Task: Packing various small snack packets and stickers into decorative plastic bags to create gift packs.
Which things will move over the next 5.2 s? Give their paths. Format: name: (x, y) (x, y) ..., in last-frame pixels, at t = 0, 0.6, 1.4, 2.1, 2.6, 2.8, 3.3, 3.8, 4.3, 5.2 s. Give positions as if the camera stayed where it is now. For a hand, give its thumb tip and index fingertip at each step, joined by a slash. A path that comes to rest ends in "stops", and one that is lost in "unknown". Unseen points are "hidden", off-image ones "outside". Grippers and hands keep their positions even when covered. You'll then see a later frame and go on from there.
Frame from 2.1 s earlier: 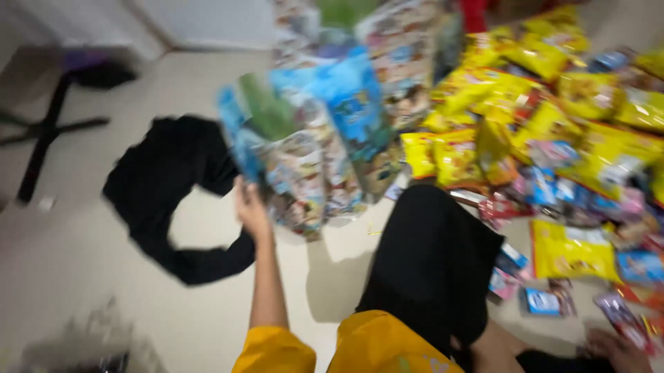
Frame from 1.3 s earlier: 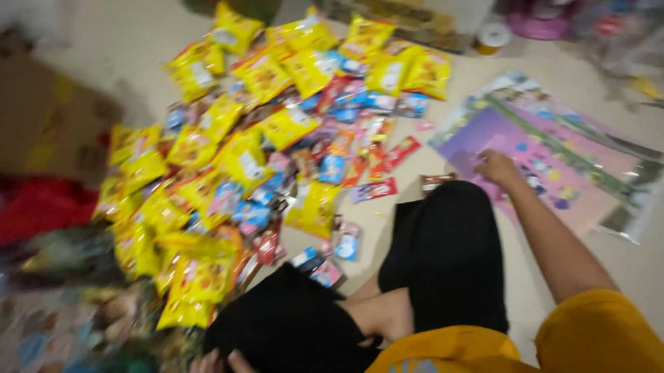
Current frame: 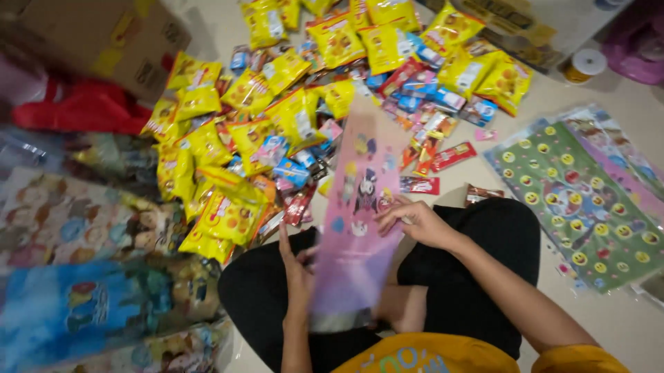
pink and purple cartoon gift bag: (361, 212) (359, 202) (359, 198) (357, 201) (359, 199) (356, 201) (339, 191) (327, 187) (322, 182) (325, 181)
small blue and pink milk carton: hidden hidden hidden hidden hidden hidden (378, 149) (379, 152) (399, 141) (335, 220)
left hand: (331, 261)/(282, 230) (346, 249)/(342, 244) (354, 241)/(335, 223) (349, 228)/(350, 223) (350, 250)/(347, 248) (348, 246)/(342, 254) (307, 246)/(321, 221) (307, 243)/(310, 211) (314, 238)/(315, 202) (317, 232)/(320, 208)
right hand: (412, 229)/(384, 227) (390, 239)/(382, 215) (388, 241)/(386, 227) (384, 245)/(382, 236) (383, 242)/(384, 234) (384, 244)/(386, 237) (365, 226)/(363, 216) (381, 167)/(385, 142) (406, 139)/(402, 132) (348, 227)/(344, 211)

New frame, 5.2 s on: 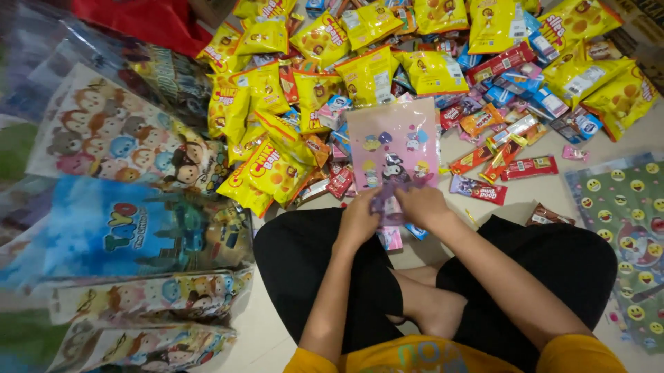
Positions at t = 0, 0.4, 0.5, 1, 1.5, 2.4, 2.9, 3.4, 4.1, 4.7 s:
small blue and pink milk carton: (392, 205) (399, 195) (399, 195) (401, 201) (400, 201) (403, 198) (406, 197) (388, 201) (405, 204) (416, 197)
purple and red Good Time packet: (478, 190) (478, 190) (472, 187) (469, 192) (412, 181) hidden hidden hidden hidden hidden
orange-red wafer bar: (472, 160) (472, 160) (472, 160) (472, 160) (472, 160) (459, 164) (466, 169) (418, 195) (389, 196) (384, 203)
left hand: (375, 215)/(383, 189) (373, 206)/(379, 180) (376, 207)/(382, 181) (383, 216)/(381, 180) (384, 218)/(382, 181) (384, 210)/(381, 174) stops
right hand: (403, 215)/(401, 198) (463, 172)/(455, 156) (480, 192)/(482, 171) (471, 208)/(487, 200) (408, 189)/(409, 178) (452, 155)/(445, 142) (467, 175)/(474, 164) (411, 202)/(413, 186) (425, 185)/(422, 168) (538, 170)/(548, 153)

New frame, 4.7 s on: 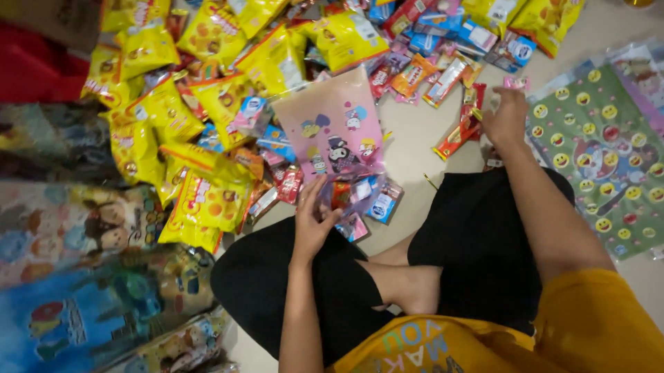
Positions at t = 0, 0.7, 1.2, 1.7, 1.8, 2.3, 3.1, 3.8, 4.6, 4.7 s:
pink and purple cartoon gift bag: (335, 143) (346, 135) (343, 133) (342, 129) (343, 131) (338, 135) (339, 134) (337, 131) (336, 138) (335, 143)
small blue and pink milk carton: (362, 190) (368, 178) (367, 178) (367, 175) (368, 176) (365, 173) (362, 174) (361, 168) (360, 185) (357, 191)
orange-red wafer bar: (340, 194) (349, 174) (347, 175) (347, 172) (348, 171) (342, 165) (341, 164) (338, 160) (335, 183) (334, 190)
small pink candy packet: hidden hidden hidden hidden hidden hidden hidden (367, 45) (373, 147) (361, 171)
orange snack packet: (413, 76) (428, 60) (492, 71) stops
white and orange snack bar: (446, 80) (446, 80) (460, 97) (482, 100) stops
purple and red Good Time packet: (384, 76) (395, 71) (422, 80) stops
left hand: (341, 210)/(325, 175) (335, 195)/(327, 170) (337, 195)/(329, 167) (337, 188)/(331, 166) (336, 187)/(331, 167) (333, 184)/(326, 164) (331, 180)/(325, 164) (331, 177)/(326, 159) (338, 197)/(327, 170) (339, 200)/(327, 172)
right hand: (487, 111)/(492, 89) (394, 95)/(385, 76) (462, 83)/(464, 82) (433, 87)/(427, 82) (403, 79)/(399, 61) (372, 49)/(361, 36) (351, 53)/(354, 54) (368, 54)/(362, 43) (368, 155)/(364, 144) (358, 185)/(349, 167)

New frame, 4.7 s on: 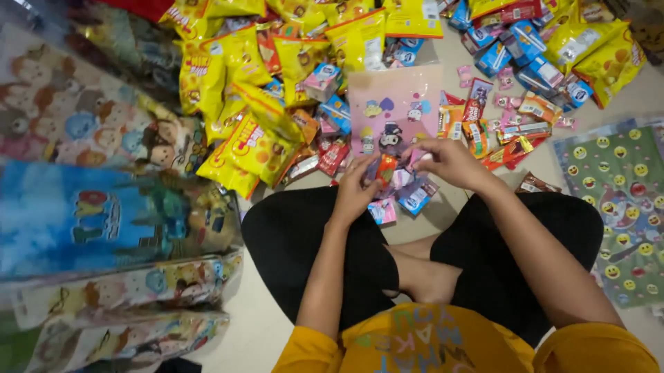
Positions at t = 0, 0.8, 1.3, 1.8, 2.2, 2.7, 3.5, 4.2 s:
orange-red wafer bar: (386, 169) (385, 171) (383, 175) (386, 184) (384, 180) (386, 176) hidden hidden
orange and green snack packet: (476, 138) (476, 138) (476, 138) (476, 138) (476, 138) (475, 137) (392, 183) (404, 168)
left hand: (382, 183)/(379, 154) (379, 185)/(380, 155) (370, 190)/(378, 160) (368, 192)/(380, 163) (372, 190)/(381, 161) (375, 190)/(382, 161) (372, 191)/(381, 161) (369, 189)/(380, 160)
right hand: (411, 169)/(406, 152) (410, 168)/(407, 160) (433, 180)/(420, 161) (434, 184)/(417, 162) (427, 173)/(407, 164) (462, 153)/(470, 137) (401, 192)/(385, 174) (406, 185)/(399, 169)

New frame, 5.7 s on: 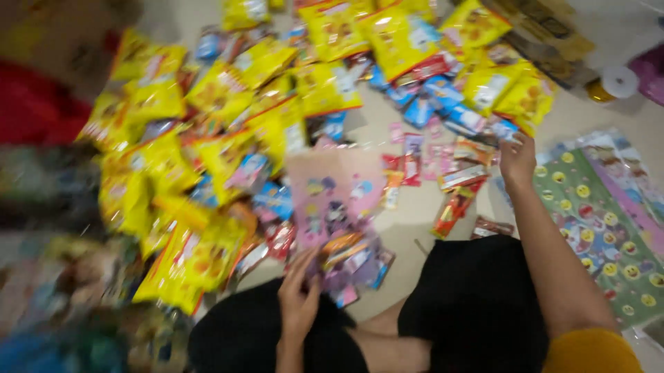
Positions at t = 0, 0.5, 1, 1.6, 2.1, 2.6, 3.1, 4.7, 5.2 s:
pink and purple cartoon gift bag: (337, 216) (324, 217) (314, 217) (341, 173) (335, 193) (332, 195) (312, 228) outside outside
yellow Chiki Balls bag: (527, 98) (526, 87) (591, 105) (325, 270) (346, 257) (333, 262) (288, 327) hidden hidden
right hand: (503, 139)/(514, 136) (521, 100)/(555, 97) (564, 121)/(578, 112) (346, 272)/(341, 236) (369, 256)/(363, 229) (372, 248)/(366, 230) (374, 275)/(324, 215) unknown

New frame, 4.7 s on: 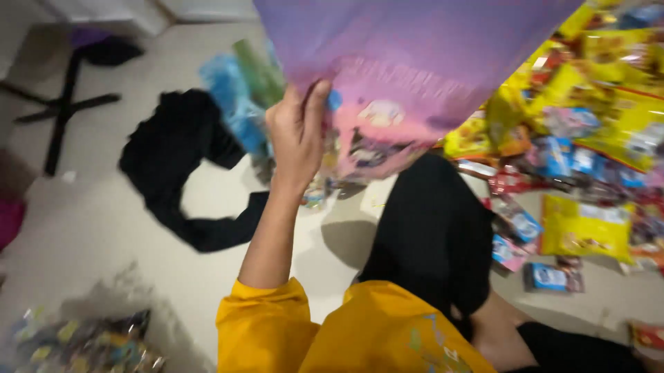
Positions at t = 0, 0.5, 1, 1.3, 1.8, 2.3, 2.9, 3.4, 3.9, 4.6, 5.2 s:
pink and purple cartoon gift bag: (399, 78) (293, 168) (285, 167) stops
clear smiley-print gift bag: outside outside outside outside outside outside outside outside outside (597, 247) (591, 241)
left hand: (322, 90)/(328, 95) (259, 162)/(258, 161) (330, 205)/(316, 198) (464, 291)/(489, 296) (491, 288)/(511, 301) (488, 283)/(511, 292) (497, 286)/(516, 296) (496, 284)/(517, 296) (547, 255)/(556, 209) (539, 251)/(549, 249) (534, 223)/(534, 220)

